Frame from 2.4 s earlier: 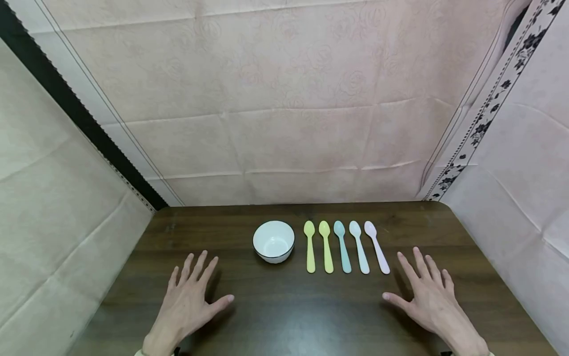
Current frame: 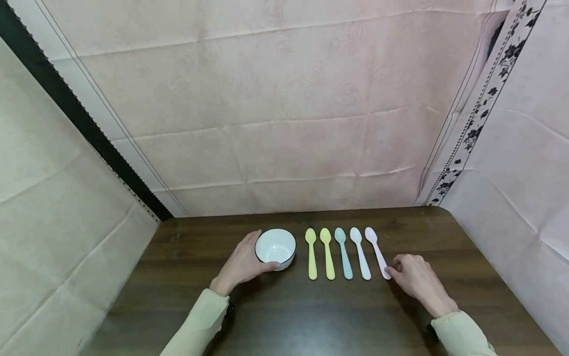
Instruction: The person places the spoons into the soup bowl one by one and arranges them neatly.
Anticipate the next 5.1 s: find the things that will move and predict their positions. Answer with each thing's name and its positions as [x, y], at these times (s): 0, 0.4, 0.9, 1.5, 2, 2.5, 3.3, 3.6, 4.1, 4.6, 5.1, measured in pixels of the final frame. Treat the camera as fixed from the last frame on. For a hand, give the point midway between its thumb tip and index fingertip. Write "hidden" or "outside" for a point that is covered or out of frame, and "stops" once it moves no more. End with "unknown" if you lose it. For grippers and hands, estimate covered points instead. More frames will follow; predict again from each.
pale pink plastic spoon: [377, 252] [377, 252] [376, 251] [375, 249] [374, 249] [376, 249] [368, 247] [359, 247] [343, 250] [323, 251] [308, 250]
right hand: [388, 268] [385, 270] [381, 268] [380, 269] [379, 271] [380, 271] [372, 268] [364, 269] [347, 271] [330, 273] [315, 271]

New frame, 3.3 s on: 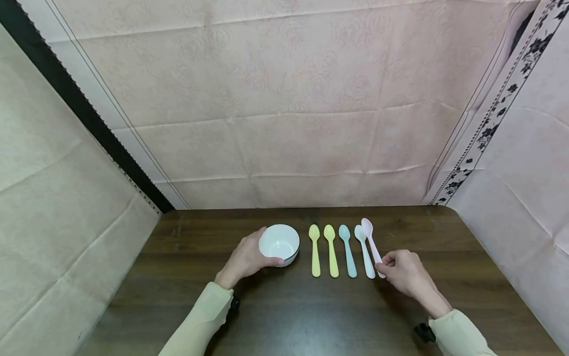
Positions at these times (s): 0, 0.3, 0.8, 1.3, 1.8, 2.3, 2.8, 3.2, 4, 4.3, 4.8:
pale pink plastic spoon: [373, 247] [364, 247] [348, 249] [328, 250] [312, 248] [298, 254] [288, 256] [286, 255] [284, 256] stops
right hand: [377, 268] [369, 269] [352, 271] [334, 273] [318, 270] [305, 273] [293, 272] [290, 268] [284, 266] stops

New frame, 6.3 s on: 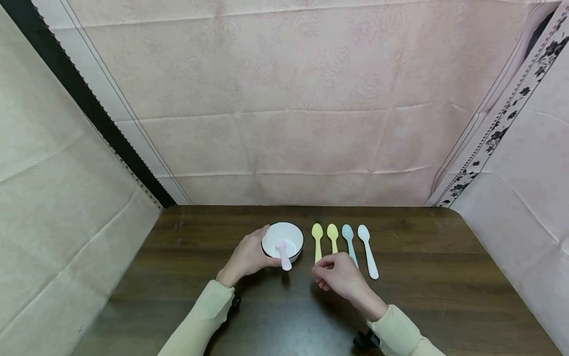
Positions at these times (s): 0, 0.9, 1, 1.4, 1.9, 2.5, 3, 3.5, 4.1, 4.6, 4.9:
right hand: [311, 272] [337, 268] [339, 268] [344, 269] [351, 271] [361, 272] [365, 272] [371, 273] stops

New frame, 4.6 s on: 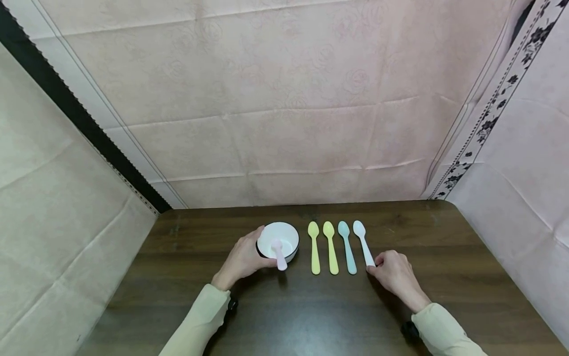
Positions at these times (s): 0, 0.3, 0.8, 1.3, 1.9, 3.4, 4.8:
bluish-white plastic spoon: [365, 247] [365, 246] [364, 245] [365, 245] [367, 245] [369, 247] [353, 247]

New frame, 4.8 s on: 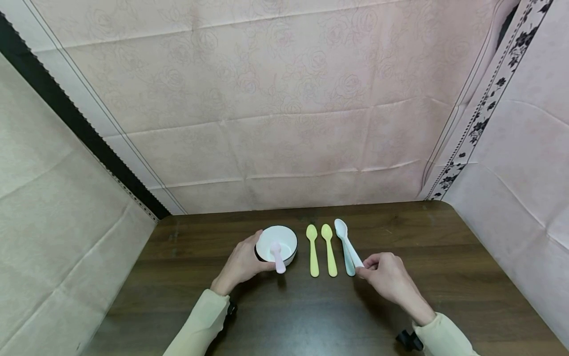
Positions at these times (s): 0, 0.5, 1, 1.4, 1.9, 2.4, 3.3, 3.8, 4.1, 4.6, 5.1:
bluish-white plastic spoon: [350, 248] [343, 251] [336, 253] [326, 255] [312, 258] [300, 258] [289, 260] [287, 259] [286, 258] stops
right hand: [357, 271] [350, 275] [345, 278] [336, 281] [321, 282] [310, 282] [296, 277] [294, 274] [293, 272] [289, 267] [287, 266]

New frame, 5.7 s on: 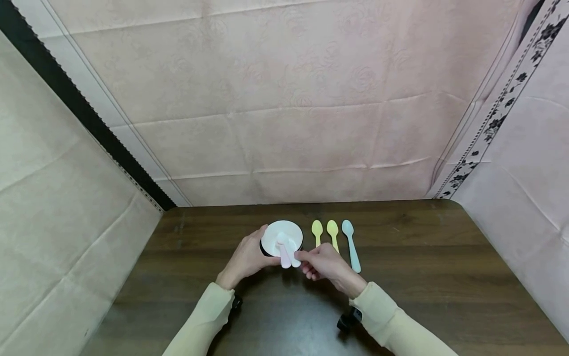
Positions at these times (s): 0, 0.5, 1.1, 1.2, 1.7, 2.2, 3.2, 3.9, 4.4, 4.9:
right hand: [295, 263] [305, 265] [327, 269] [329, 269] [345, 269] [353, 269] stops

